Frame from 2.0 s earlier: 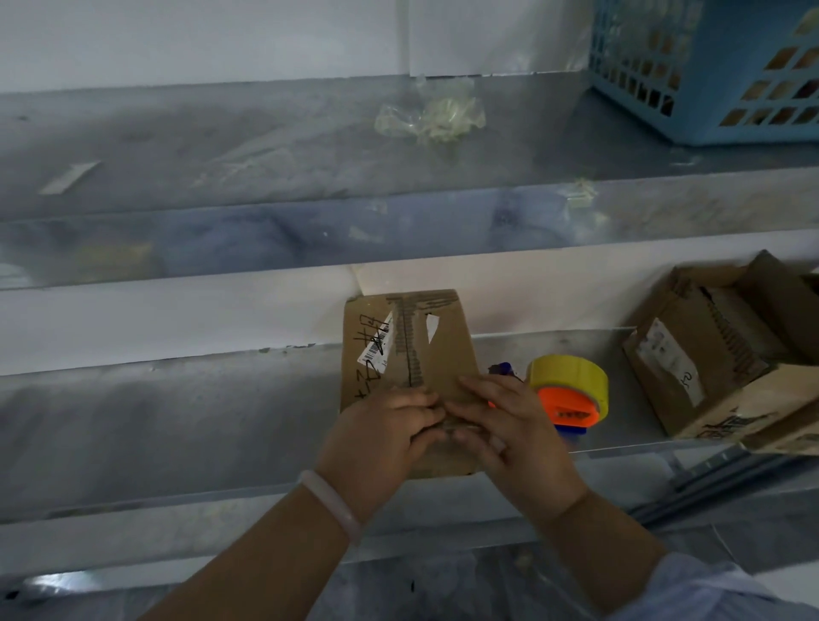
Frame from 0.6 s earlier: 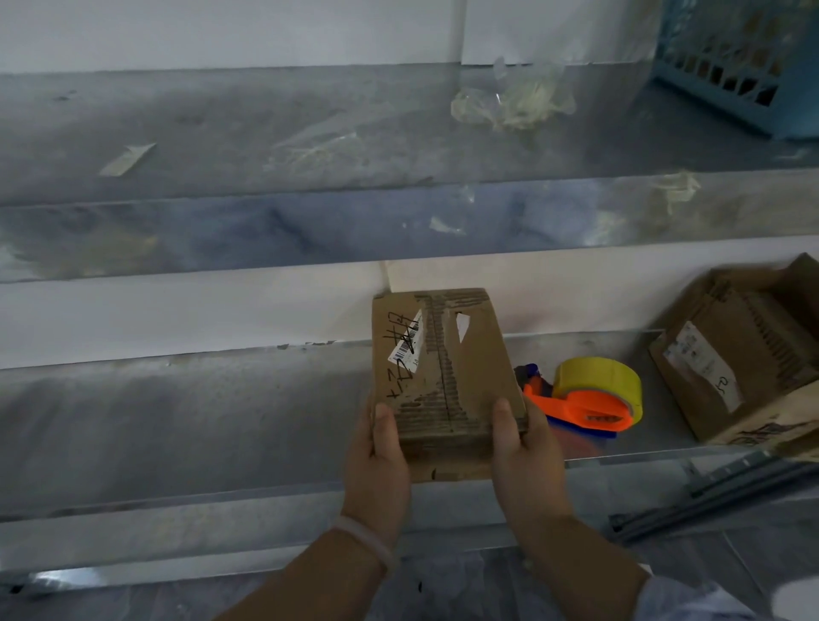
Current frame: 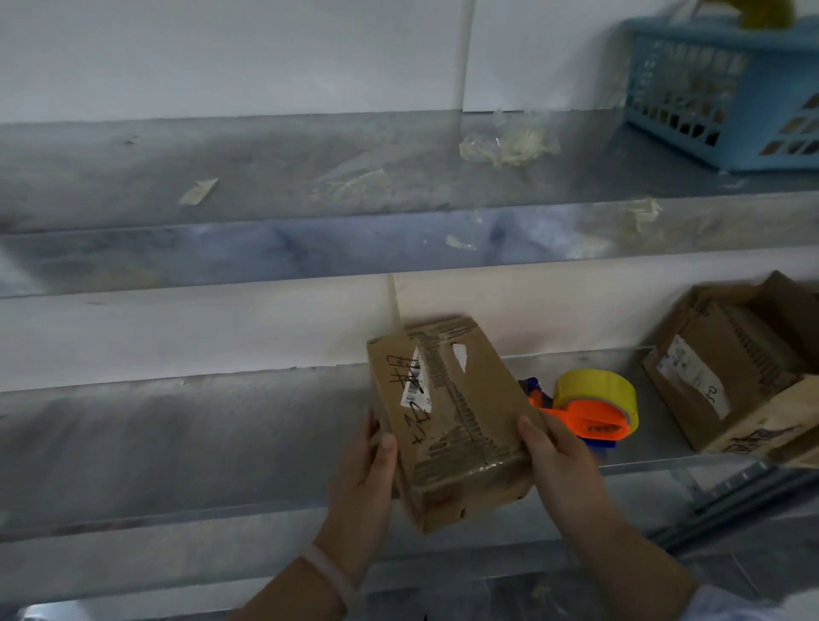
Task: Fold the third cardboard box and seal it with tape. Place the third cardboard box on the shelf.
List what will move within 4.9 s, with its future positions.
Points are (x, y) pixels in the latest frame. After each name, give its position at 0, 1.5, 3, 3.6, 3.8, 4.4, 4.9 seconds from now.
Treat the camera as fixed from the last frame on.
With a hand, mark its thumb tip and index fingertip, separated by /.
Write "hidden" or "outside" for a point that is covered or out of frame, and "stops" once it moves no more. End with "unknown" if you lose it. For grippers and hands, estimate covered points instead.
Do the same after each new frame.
taped cardboard box with black handwriting and red print: (450, 420) (415, 430) (368, 457) outside outside outside outside
left hand: (396, 430)/(400, 397) (396, 405)/(395, 354) (276, 464)/(275, 446) outside outside outside outside
right hand: (521, 414)/(512, 406) (433, 410)/(444, 349) (440, 413)/(442, 370) (15, 518)/(14, 468) outside outside outside

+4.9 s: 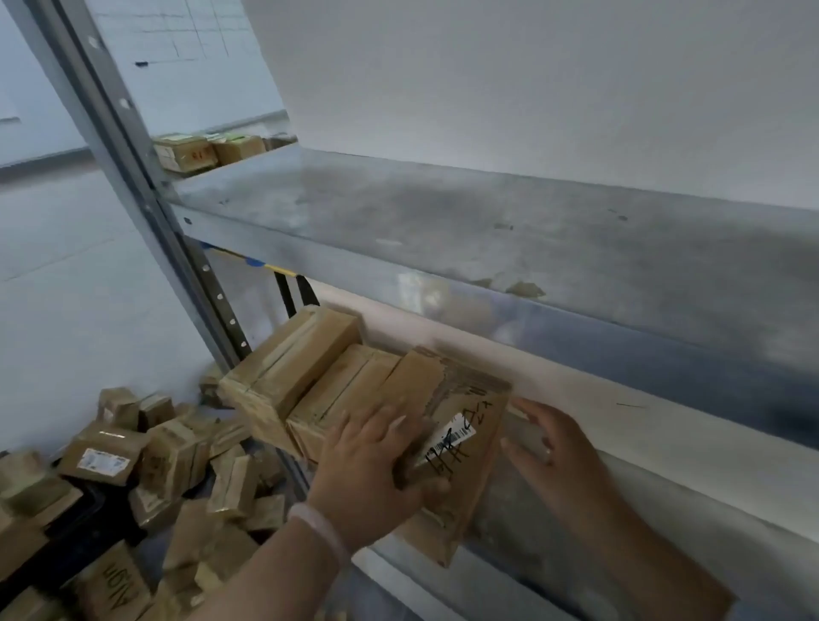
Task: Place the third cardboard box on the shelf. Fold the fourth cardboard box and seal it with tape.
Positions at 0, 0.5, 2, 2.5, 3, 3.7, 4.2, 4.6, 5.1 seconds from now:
taped cardboard box with black handwriting and red print: (433, 442) (412, 430) hidden hidden hidden hidden hidden hidden hidden
left hand: (447, 479)/(427, 412) (493, 479)/(493, 410) unknown
right hand: (500, 440)/(507, 398) (562, 529)/(594, 460) unknown

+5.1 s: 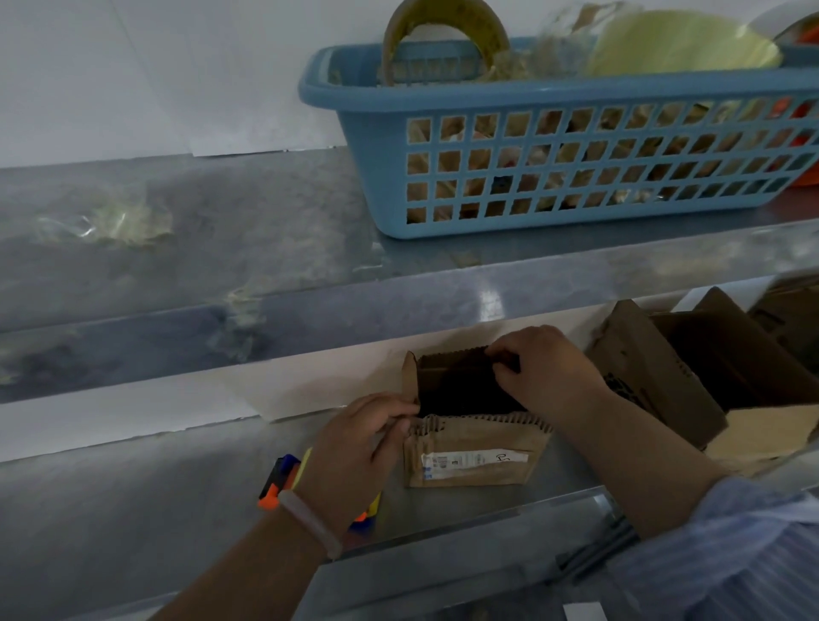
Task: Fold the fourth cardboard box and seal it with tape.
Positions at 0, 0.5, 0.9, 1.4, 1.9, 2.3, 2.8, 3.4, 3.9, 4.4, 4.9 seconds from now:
small cardboard box with white label strip: (473, 420) (480, 424) (476, 414) (474, 414) (468, 424) (443, 437) (414, 456) (416, 482) (416, 482) (418, 458) (409, 476)
blue and orange tape dispenser with yellowish roll: (314, 489) (314, 489) (314, 489) (314, 489) (314, 489) (318, 499) (282, 513) outside (431, 499) (436, 429) (399, 438)
left hand: (401, 416)/(419, 402) (433, 415)/(441, 417) (452, 441)/(445, 362) (439, 417)/(421, 340) (431, 408)/(428, 375) (328, 494)/(337, 512) (306, 473)/(301, 471) (256, 487)/(308, 428) (381, 445)/(398, 425) (383, 434)/(371, 410) (348, 373)/(374, 385)
right hand: (497, 360)/(485, 348) (520, 365)/(517, 328) (538, 430)/(544, 382) (510, 416)/(535, 337) (480, 424)/(477, 369) (465, 431)/(452, 382) (438, 455)/(417, 406) (412, 402)/(388, 377) (491, 373)/(442, 366) (460, 345)/(435, 325) (433, 371)/(405, 345)

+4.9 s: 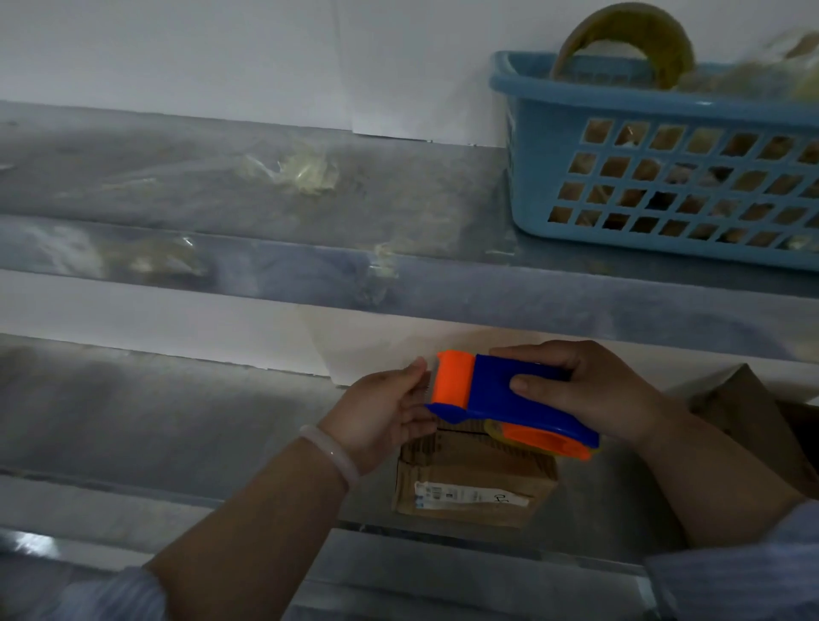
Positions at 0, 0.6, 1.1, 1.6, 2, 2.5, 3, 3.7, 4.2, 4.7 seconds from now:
small cardboard box with white label strip: (473, 467) (473, 467) (473, 467) (473, 467) (473, 467) (468, 449) (472, 452) (487, 462) (452, 459) (478, 463)
blue and orange tape dispenser with yellowish roll: (514, 403) (521, 407) (607, 421) (555, 415) (530, 413) (529, 411) (532, 413) (604, 450) (595, 463) (589, 473)
left hand: (427, 360)/(447, 379) (431, 392)/(441, 392) (419, 379)/(427, 388) (381, 383)/(390, 398) (372, 398)/(378, 413) (386, 406)/(390, 436) (401, 388)/(399, 372) (402, 389)/(401, 369) (374, 390)/(374, 369) (458, 438)/(464, 385)
right hand: (514, 379)/(490, 348) (512, 387)/(489, 348) (593, 399)/(556, 359) (520, 391)/(499, 362) (489, 397)/(469, 372) (481, 395)/(467, 375) (490, 400)/(473, 378) (582, 430)/(559, 397) (578, 437)/(549, 408) (579, 450)/(549, 419)

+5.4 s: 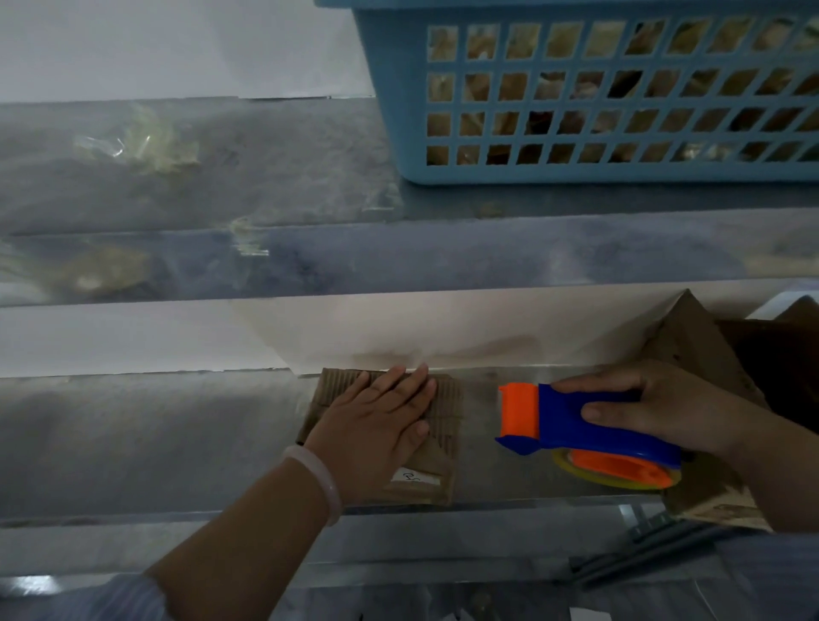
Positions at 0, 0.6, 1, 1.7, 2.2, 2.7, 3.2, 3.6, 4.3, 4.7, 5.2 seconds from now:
small cardboard box with white label strip: (386, 435) (382, 434) (380, 434) (376, 430) (376, 437) (367, 431) (370, 430) (363, 429) (360, 431) (365, 433) (368, 433)
blue and orange tape dispenser with yellowish roll: (591, 433) (565, 446) (564, 408) (525, 425) (516, 429) stops
left hand: (423, 418)/(435, 371) (424, 418)/(436, 370) (425, 419)/(435, 370) (426, 422)/(434, 369) (381, 415)/(371, 349) (351, 381)/(315, 347) (341, 387)/(324, 348) (325, 369)/(316, 334) (342, 420)/(366, 410) (331, 425)/(354, 407) (332, 419)/(352, 404)
right hand: (586, 410)/(553, 380) (539, 409)/(521, 388) (564, 453)/(534, 401) (488, 438)/(490, 398) (429, 422)/(455, 376) (405, 388)/(446, 366) (415, 399)/(442, 363) (415, 397)/(457, 352) (388, 443)/(398, 412) (396, 453)/(408, 412) (405, 450)/(415, 416)

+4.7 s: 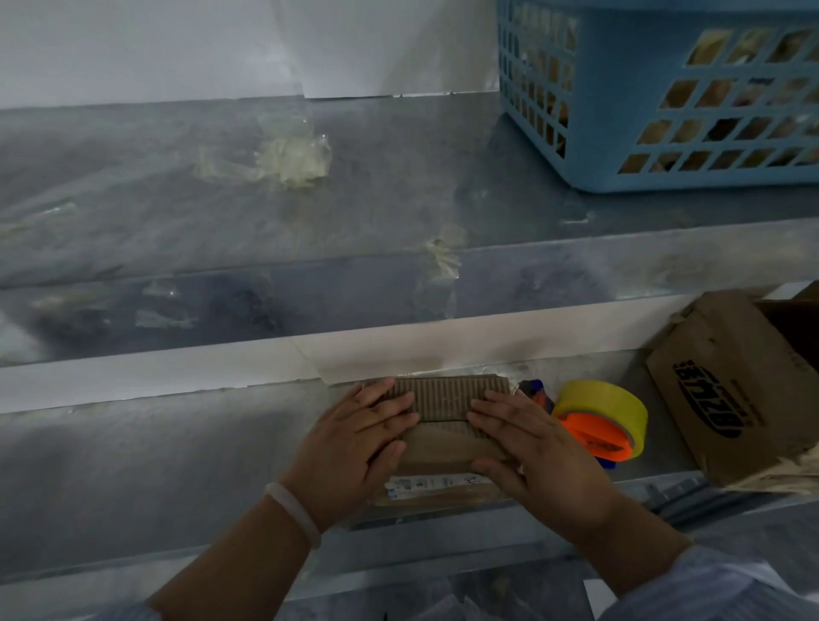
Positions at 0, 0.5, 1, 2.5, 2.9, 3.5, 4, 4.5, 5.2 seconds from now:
small cardboard box with white label strip: (443, 442) (444, 440) (436, 437) (425, 426) (418, 421) stops
blue and orange tape dispenser with yellowish roll: (591, 420) (591, 420) (591, 420) (591, 420) (578, 433) (617, 426) (615, 412) (625, 444) (603, 480)
left hand: (403, 436)/(416, 415) (402, 430)/(414, 412) (416, 401)/(375, 360) (456, 475)/(404, 404) (585, 431)/(598, 454) (585, 410)/(596, 414) (546, 418)/(567, 416) (522, 380)/(537, 400) (334, 440)/(344, 461)
right hand: (474, 459)/(472, 415) (483, 454)/(481, 419) (451, 403)/(497, 356) (626, 393)/(618, 356) (594, 434)/(596, 416) (649, 423)/(601, 423) (659, 386)/(601, 370) (637, 447)/(611, 397) (621, 494)/(581, 431)

